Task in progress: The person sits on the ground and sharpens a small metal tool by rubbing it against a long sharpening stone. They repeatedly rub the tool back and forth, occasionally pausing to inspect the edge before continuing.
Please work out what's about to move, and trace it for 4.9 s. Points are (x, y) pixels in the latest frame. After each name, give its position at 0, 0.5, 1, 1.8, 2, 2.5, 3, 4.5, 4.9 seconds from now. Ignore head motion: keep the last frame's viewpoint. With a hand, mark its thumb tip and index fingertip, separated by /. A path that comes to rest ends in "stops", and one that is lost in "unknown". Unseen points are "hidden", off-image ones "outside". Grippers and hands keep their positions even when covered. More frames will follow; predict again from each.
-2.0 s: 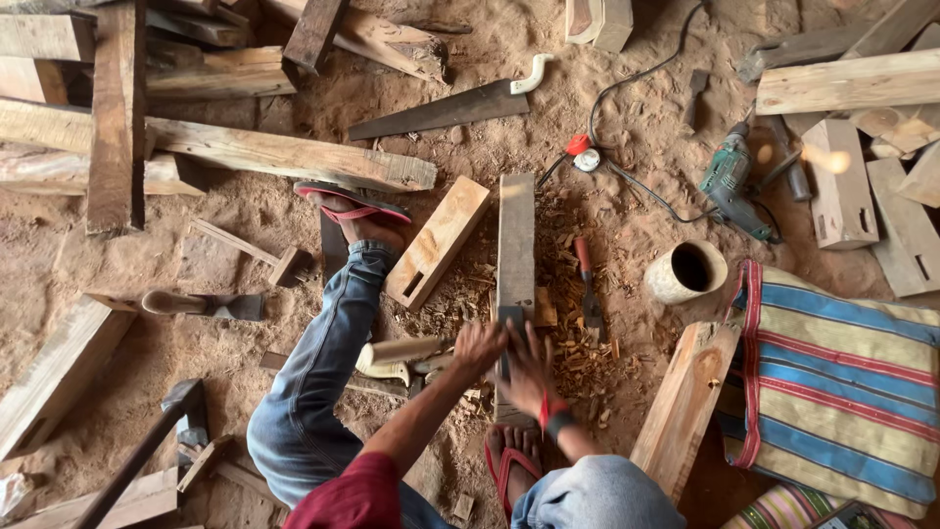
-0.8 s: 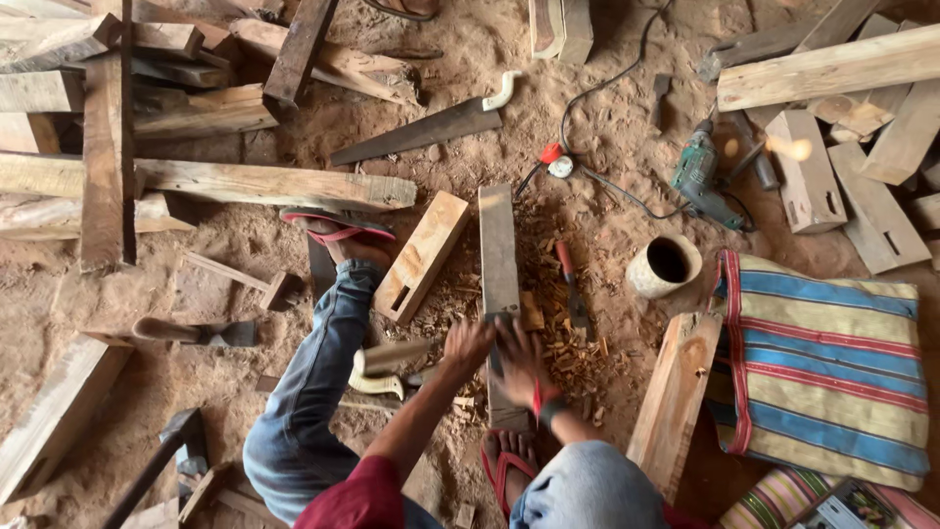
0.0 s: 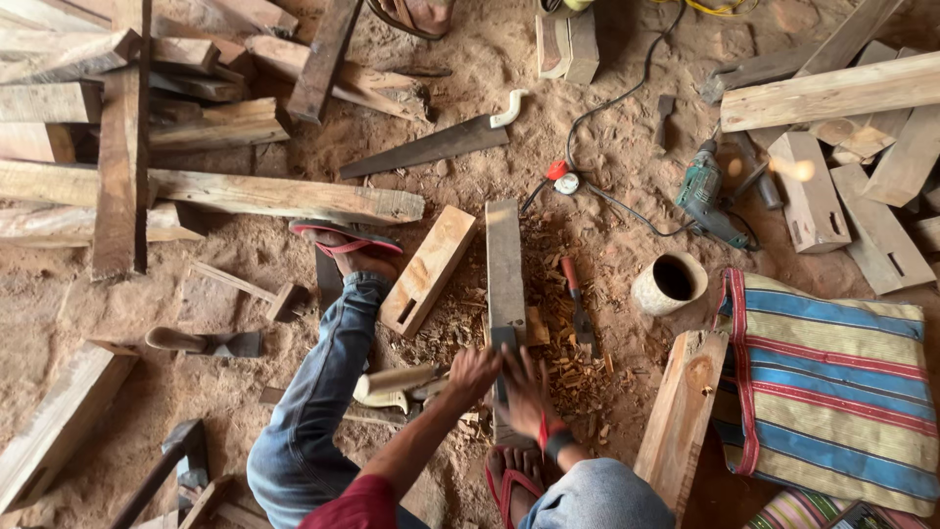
chisel with pale wooden handle: (432, 373) (429, 371) (429, 372) (432, 385) (429, 380) (431, 382) (431, 383) (427, 396) (429, 387)
left hand: (485, 378)/(496, 352) (480, 376)/(501, 350) (484, 374)/(500, 347) (481, 395)/(502, 362) (478, 396)/(498, 362) (484, 393)/(501, 363) (486, 379)/(505, 357) (480, 392)/(501, 372) (486, 379)/(502, 363)
right hand: (484, 402)/(496, 354) (480, 395)/(494, 351) (482, 399)/(494, 353) (483, 408)/(496, 361) (484, 406)/(496, 362) (489, 411)/(498, 365) (488, 408)/(499, 362) (486, 426)/(507, 378) (488, 413)/(503, 369)

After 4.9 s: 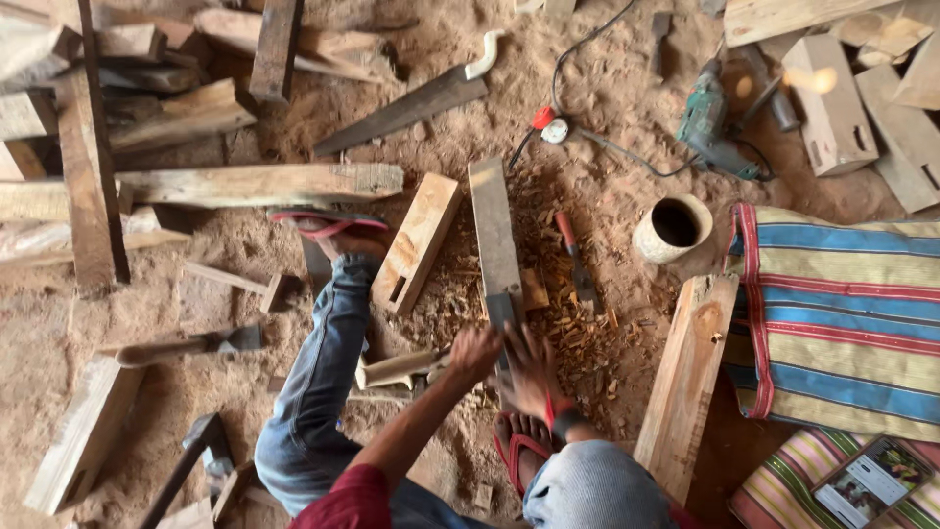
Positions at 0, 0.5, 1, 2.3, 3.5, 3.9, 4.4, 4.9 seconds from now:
chisel with pale wooden handle: (430, 361) (436, 356) (435, 353) (429, 344) (434, 327) stops
left hand: (487, 347)/(502, 329) (489, 354)/(503, 324) (492, 360)/(506, 316) (485, 342)/(499, 316) (480, 327)/(493, 306) stops
right hand: (490, 383)/(502, 336) (493, 376)/(501, 327) (489, 367)/(498, 320) (483, 363)/(496, 315) (485, 357)/(497, 307) (484, 344)/(496, 294) (483, 342)/(495, 291) (484, 353)/(498, 301)

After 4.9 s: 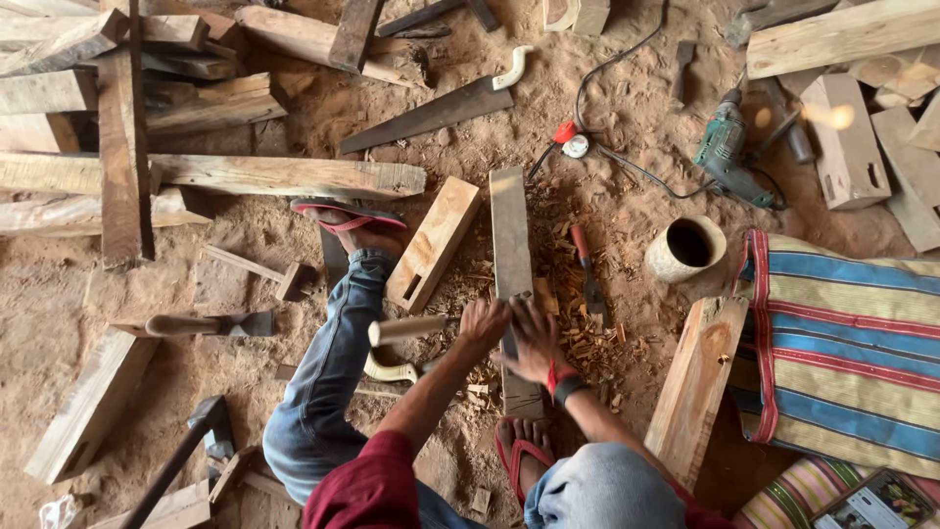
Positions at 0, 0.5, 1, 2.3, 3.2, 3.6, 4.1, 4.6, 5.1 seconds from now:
chisel with pale wooden handle: (442, 323) (445, 327) (447, 331) (509, 360) (440, 343) (437, 347) (437, 326) stops
left hand: (495, 330)/(505, 307) (498, 339)/(515, 305) (496, 331)/(505, 305) (524, 339)/(541, 331) (500, 325)/(497, 322) (495, 340)/(501, 321) (497, 320)/(508, 298) stops
right hand: (493, 357)/(509, 307) (494, 361)/(512, 310) (491, 353)/(507, 302) (521, 334)/(525, 320) (547, 325)/(557, 306) (499, 360)/(505, 326) (494, 360)/(504, 315) (491, 351)/(507, 304) (491, 345)/(506, 295)

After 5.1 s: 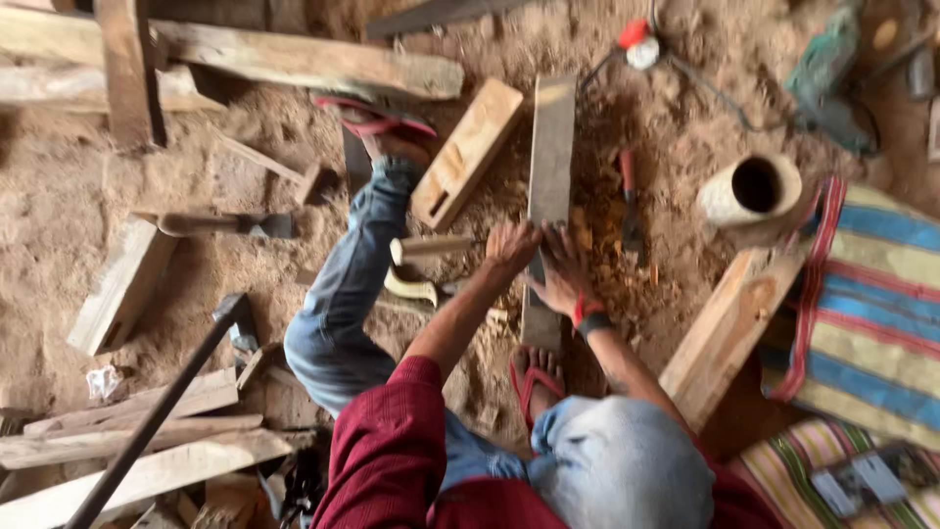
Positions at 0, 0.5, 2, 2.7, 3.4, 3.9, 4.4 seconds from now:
chisel with pale wooden handle: (467, 242) (463, 248) (465, 247) (461, 292) (462, 261) stops
left hand: (527, 248)/(534, 230) (527, 246)/(539, 224) (521, 251)/(530, 232) (520, 295)/(538, 272) (508, 270)/(532, 240) (518, 262)/(535, 235) (521, 263)/(534, 238)
right hand: (516, 274)/(538, 223) (518, 280)/(531, 236) (515, 277)/(534, 230) (511, 332)/(537, 283) (513, 295)/(534, 245) stops

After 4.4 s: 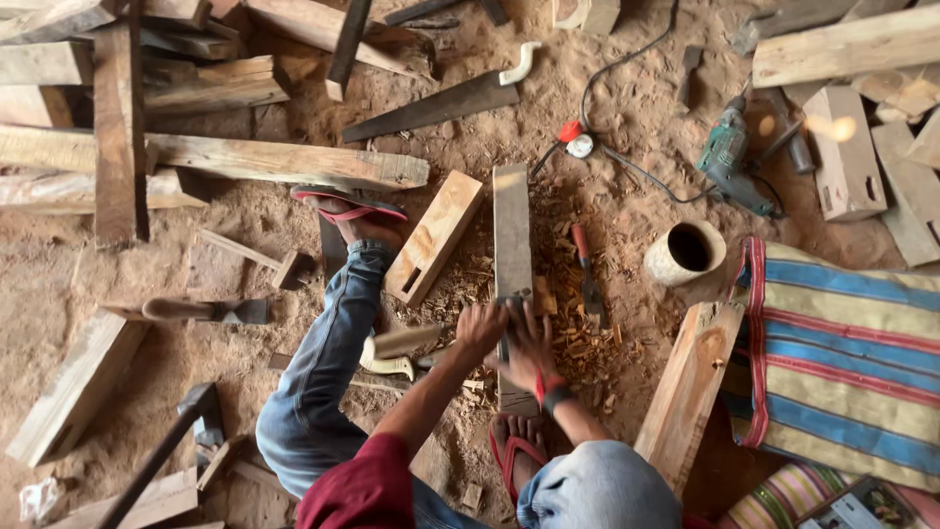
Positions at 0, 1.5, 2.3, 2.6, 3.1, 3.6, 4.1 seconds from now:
chisel with pale wooden handle: (439, 334) (436, 332) (439, 361) (443, 317) (450, 316) stops
left hand: (493, 332)/(503, 307) (492, 327)/(503, 302) (500, 356)/(516, 331) (504, 315)/(507, 293) (507, 313)/(508, 292) stops
right hand: (483, 361)/(501, 310) (487, 359)/(499, 309) (489, 403)/(510, 347) (490, 354)/(506, 301) stops

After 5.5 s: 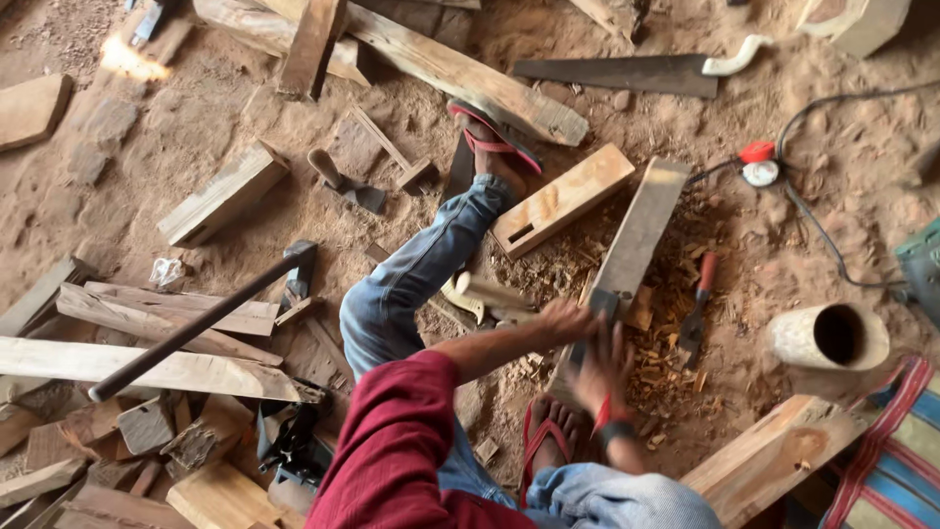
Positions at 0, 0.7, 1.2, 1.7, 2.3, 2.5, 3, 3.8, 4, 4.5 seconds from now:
chisel with pale wooden handle: (529, 304) (534, 288) (527, 295) (523, 293) (515, 311) (512, 305) (512, 306) (502, 326) (510, 310) (510, 306)
left hand: (579, 343)/(612, 311) (587, 311)/(595, 298) (580, 312)/(597, 299) (579, 312)/(597, 300) (572, 329)/(595, 315) (559, 329)/(589, 313) (569, 331)/(594, 312) (562, 347)/(590, 332) (569, 330)/(589, 318) (561, 333)/(588, 318)
right hand: (557, 360)/(591, 316) (567, 342)/(600, 301) (561, 341)/(598, 301) (562, 343)/(598, 301) (551, 357)/(589, 317) (547, 352)/(585, 312) (547, 353)/(581, 314) (537, 375)/(580, 333) (543, 355)/(586, 317) (547, 354)/(582, 314)

